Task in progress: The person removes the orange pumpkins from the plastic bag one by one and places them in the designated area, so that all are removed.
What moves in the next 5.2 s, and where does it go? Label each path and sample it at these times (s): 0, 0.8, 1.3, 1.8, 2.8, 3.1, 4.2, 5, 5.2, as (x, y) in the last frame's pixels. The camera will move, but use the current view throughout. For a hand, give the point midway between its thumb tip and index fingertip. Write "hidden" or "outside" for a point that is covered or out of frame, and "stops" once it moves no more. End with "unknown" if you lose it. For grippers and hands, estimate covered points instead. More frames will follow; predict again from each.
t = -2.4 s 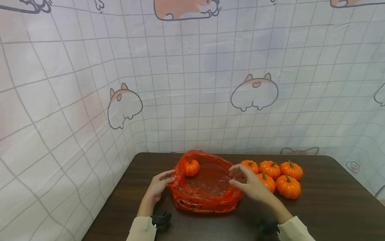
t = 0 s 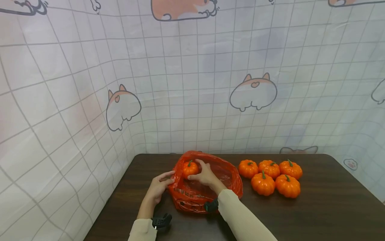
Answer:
small orange pumpkin: (191, 169) (192, 171) (195, 172) (199, 172) (210, 175) (213, 176) (233, 178) (252, 183) (256, 185)
right hand: (191, 166) (192, 168) (196, 168) (200, 169) (212, 172) (215, 173) (234, 175) (253, 178) (257, 180)

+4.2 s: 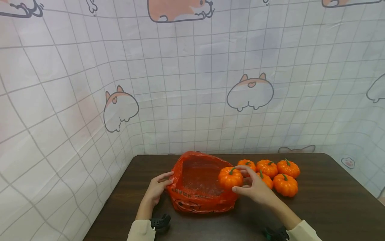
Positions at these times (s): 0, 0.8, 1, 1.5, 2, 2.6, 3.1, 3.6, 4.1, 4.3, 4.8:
small orange pumpkin: (230, 178) (250, 182) (254, 184) (264, 190) (277, 195) (280, 203) stops
right hand: (232, 175) (251, 178) (255, 179) (265, 186) (276, 190) (280, 198) stops

